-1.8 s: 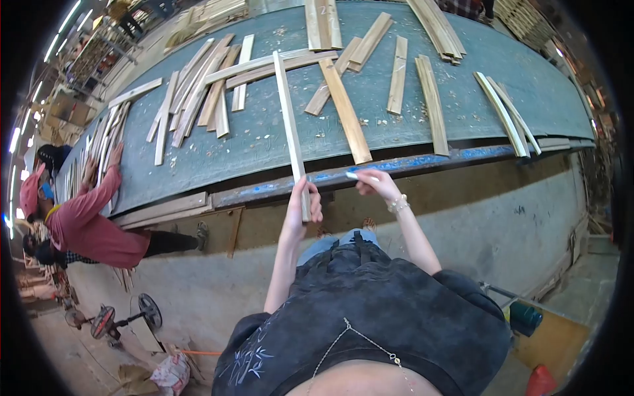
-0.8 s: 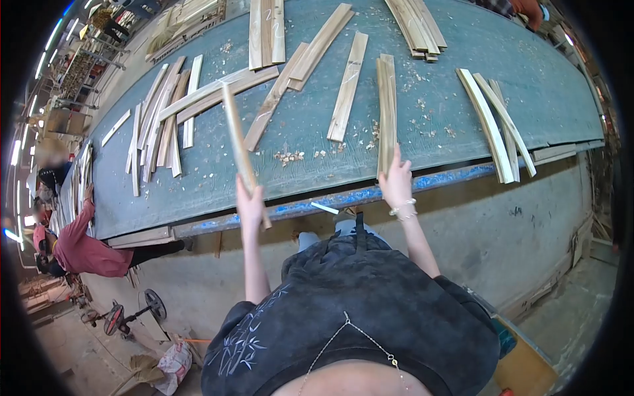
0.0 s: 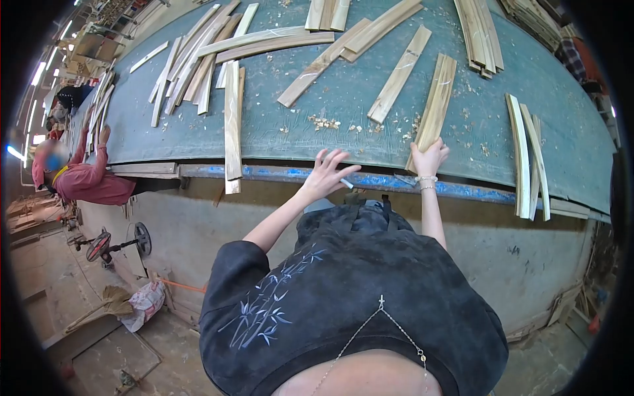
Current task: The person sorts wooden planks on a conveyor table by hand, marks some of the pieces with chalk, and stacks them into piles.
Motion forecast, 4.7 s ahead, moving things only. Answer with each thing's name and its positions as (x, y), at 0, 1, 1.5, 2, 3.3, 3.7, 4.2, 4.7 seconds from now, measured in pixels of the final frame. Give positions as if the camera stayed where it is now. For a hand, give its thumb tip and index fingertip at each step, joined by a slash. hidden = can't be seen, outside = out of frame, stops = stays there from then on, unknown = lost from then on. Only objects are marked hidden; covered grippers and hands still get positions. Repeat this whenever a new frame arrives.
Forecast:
bunch of wooden planks: (434, 111) (425, 117) (335, 124) (319, 102) (306, 121) stops
tan wooden plank: (322, 62) (326, 98) (320, 110) (311, 97) (292, 106) stops
chalk-marked wooden plank: (399, 73) (399, 73) (400, 72) (400, 80) (415, 72) stops
yellowish wooden plank: (381, 24) (381, 24) (381, 24) (381, 24) (400, 59) (400, 62) (398, 67) (378, 92)
brown knotted wooden plank: (384, 32) (384, 32) (384, 32) (384, 32) (409, 64) (411, 68) (411, 71) (405, 97)
left hand: (346, 187)/(358, 167) (301, 126)/(329, 131) (340, 167)/(334, 159) (291, 152)/(279, 131) (430, 98)/(412, 85) (428, 93)/(414, 82) (419, 85)/(406, 87) (377, 105)/(380, 112)
right hand: (414, 145)/(442, 138) (414, 156)/(410, 149) (364, 114)/(377, 109) (372, 106)/(398, 101) (409, 114)/(416, 106) (487, 128)/(491, 127) (434, 112)/(440, 108) (404, 112)/(400, 113)

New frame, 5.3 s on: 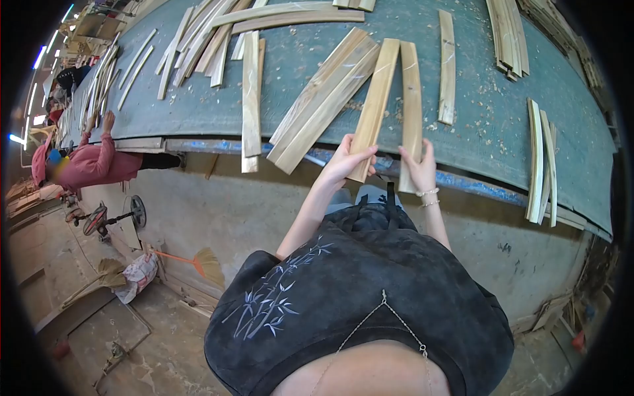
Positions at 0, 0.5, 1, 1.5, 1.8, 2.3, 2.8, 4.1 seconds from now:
white chalk stick: hidden hidden hidden (424, 155) (392, 63) (440, 56) (421, 77) (419, 166)
yellowish wooden plank: (374, 107) (362, 117) (353, 109) (354, 109) (354, 109) (354, 109) (354, 109) (363, 102)
brown knotted wooden plank: (411, 114) (410, 121) (410, 121) (410, 118) (406, 128) (398, 118) (404, 124) (396, 101)
left hand: (375, 148)/(366, 143) (336, 177)/(328, 161) (322, 180)/(314, 160) (400, 169)/(409, 179) (397, 187)/(396, 188) (375, 159)/(391, 173) (402, 181)/(395, 178) (318, 153)/(325, 127)
right hand: (403, 147)/(416, 140) (341, 173)/(344, 174) (314, 163)/(318, 152) (426, 171)/(423, 157) (408, 70)/(401, 63) (446, 64)/(440, 56) (418, 77)/(420, 76) (422, 166)/(438, 170)

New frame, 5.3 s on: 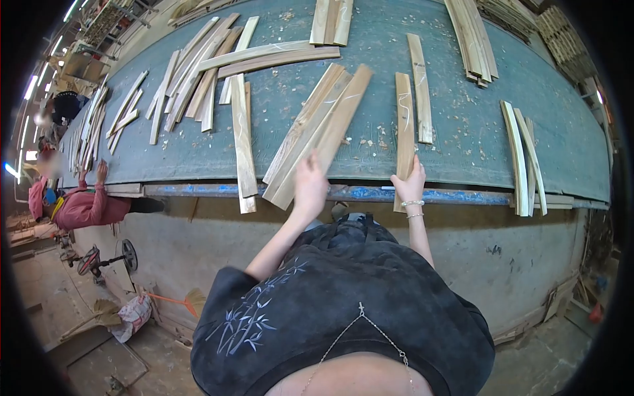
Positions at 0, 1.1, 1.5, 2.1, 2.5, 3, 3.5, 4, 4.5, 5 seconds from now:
bunch of wooden planks: (309, 137) (330, 137) (332, 130) (365, 134) (374, 148) stops
tan wooden plank: (299, 122) (324, 129) (328, 121) (362, 126) (370, 139) stops
chalk-marked wooden plank: (421, 87) (425, 86) (441, 121) (446, 124) (456, 119) (458, 126) (455, 127) (456, 126) (452, 130) (449, 129)
yellowish wooden plank: (338, 124) (339, 131) (340, 133) (370, 136) (386, 146) stops
brown knotted wooden plank: (405, 137) (427, 97) (441, 134) (446, 137) (456, 130) (459, 137) (457, 138) (458, 138) (454, 142) (451, 141)
pale curved wooden plank: (517, 156) (517, 156) (517, 156) (515, 146) (459, 144) (456, 152) stops
light knotted wooden plank: (534, 159) (534, 159) (534, 159) (534, 159) (534, 159) (531, 154) (535, 166) (542, 157) (509, 156) (495, 151)
left hand: (320, 179)/(312, 152) (328, 162)/(308, 141) (334, 164)/(314, 142) (384, 162)/(368, 143) (475, 153)/(446, 139) (463, 164)/(457, 136) stops
right hand: (393, 177)/(418, 155) (431, 114)/(440, 106) (450, 153)/(475, 143) (512, 184)/(526, 180) (464, 190)/(468, 184) (536, 195)/(545, 192) (540, 191)/(533, 194) (546, 193)/(534, 192) (520, 191)/(510, 186) (500, 184)/(493, 188)

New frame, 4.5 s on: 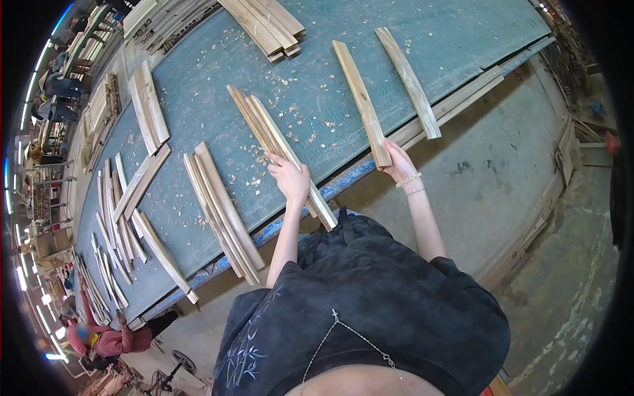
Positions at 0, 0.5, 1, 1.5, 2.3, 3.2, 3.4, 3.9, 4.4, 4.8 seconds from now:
pale wooden plank: (163, 257) (163, 257) (163, 257) (163, 255) (181, 234) (170, 257) stops
orange-brown wooden plank: hidden hidden hidden (158, 260) (163, 248) (153, 262) stops
bunch of wooden planks: (222, 215) (222, 215) (222, 215) (222, 215) (222, 215) (222, 215) (222, 215) (222, 215) (220, 218) (209, 217)
light knotted wooden plank: (364, 102) (353, 106) (408, 69) (352, 90) (179, 235) (168, 261) stops
greyish wooden plank: (410, 81) (410, 81) (409, 69) (345, 95) (163, 249) (153, 266) (155, 268) stops
brown wooden plank: (147, 180) (147, 180) (147, 180) (147, 180) (147, 180) (153, 200) (160, 235) (158, 241) (198, 241) (193, 232)
left hand: (301, 167)/(264, 156) (301, 166)/(265, 156) (303, 167)/(265, 158) (155, 253)/(149, 262) (180, 254)/(163, 253) (169, 275)/(154, 269) stops
right hand: (389, 137)/(377, 139) (367, 143)/(370, 148) (416, 118)/(433, 117) (356, 150)/(353, 147) (168, 231)/(170, 221) (177, 199)/(174, 184) (181, 259)/(193, 269) (162, 265)/(173, 263) (221, 261)/(216, 248) (216, 258)/(217, 245)

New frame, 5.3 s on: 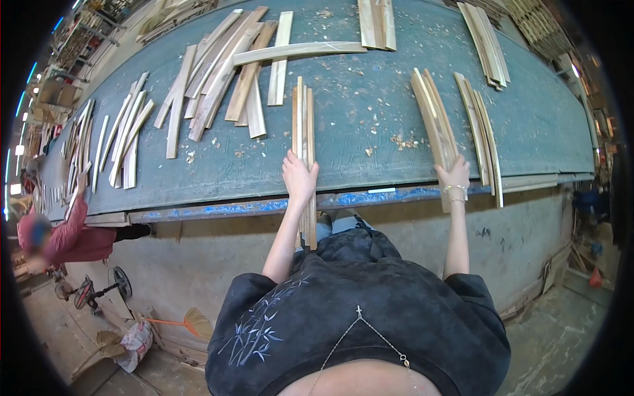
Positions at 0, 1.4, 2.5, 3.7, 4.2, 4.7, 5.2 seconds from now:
pale wooden plank: (300, 150) (302, 147) (298, 159) (313, 102) (313, 102) (313, 102) (290, 139)
bunch of wooden planks: (441, 134) (426, 132) (445, 133) (473, 47) (478, 48) (478, 42) (478, 42)
light knotted wooden plank: (311, 156) (313, 154) (310, 163) (360, 127) stops
brown wooden plank: (431, 139) (413, 134) (436, 129) hidden hidden hidden hidden
pale chalk-marked plank: (298, 49) (364, 120) (453, 134) (478, 39) (484, 45) (495, 41) (488, 41)
left hand: (314, 164)/(288, 150) (315, 164)/(291, 150) (316, 163)/(291, 148) (477, 26)/(482, 38) (482, 34)/(477, 38) (441, 48)/(429, 43) (291, 125)/(273, 129)
right hand: (435, 169)/(459, 157) (369, 140)/(372, 145) (435, 160)/(462, 141) (481, 99)/(465, 92) (488, 139)/(481, 129) (501, 91)/(501, 90) (489, 73)/(498, 71)

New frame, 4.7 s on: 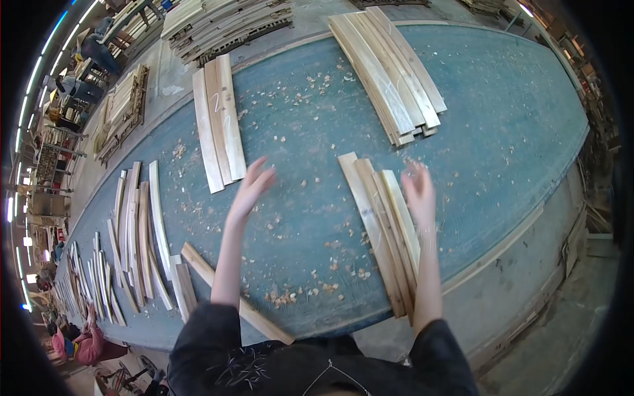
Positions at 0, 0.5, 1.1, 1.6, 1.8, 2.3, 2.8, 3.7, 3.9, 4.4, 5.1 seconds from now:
pale wooden plank: (182, 289) (188, 313) (185, 313) (183, 324) (183, 324) (183, 324) (183, 324) (185, 317) (184, 320) (189, 313) (176, 326)
light knotted wooden plank: (238, 302) (238, 302) (238, 302) (238, 302) (238, 302) (225, 285) (213, 311) (197, 322) (194, 318) (192, 306) (184, 331)
greyish wooden plank: hidden (197, 313) (197, 310) (198, 319) (198, 319) (198, 319) (198, 319) (195, 312) (194, 314) (199, 302) (188, 323)
pale chalk-marked plank: (378, 76) (376, 75) (280, 157) (283, 284) (294, 282) (290, 293) stops
cream wooden plank: (158, 220) (158, 220) (158, 220) (163, 220) (167, 210) (160, 257) (215, 284) (252, 300) stops
pale pinkish wooden plank: hidden hidden hidden (134, 260) (134, 260) (134, 260) (134, 260) (134, 260) (134, 260) (134, 262) (165, 314)
left hand: (271, 172)/(265, 159) (182, 304)/(174, 307) (184, 306)/(175, 306) (165, 271)/(153, 263) (170, 259)/(155, 249) (140, 297)/(154, 296) (207, 343)/(199, 326) (192, 331)/(175, 320) (202, 330)/(178, 322) (198, 324)/(183, 314) (174, 336)/(166, 318)
right hand: (406, 175)/(410, 166) (396, 128)/(413, 114) (305, 199)/(292, 195) (307, 340)/(325, 336) (317, 339)/(332, 333) (256, 328)/(263, 316) (225, 337)/(219, 334) (202, 372)/(217, 362) (204, 372)/(221, 368) (129, 293)/(130, 272) (166, 358)/(165, 329)

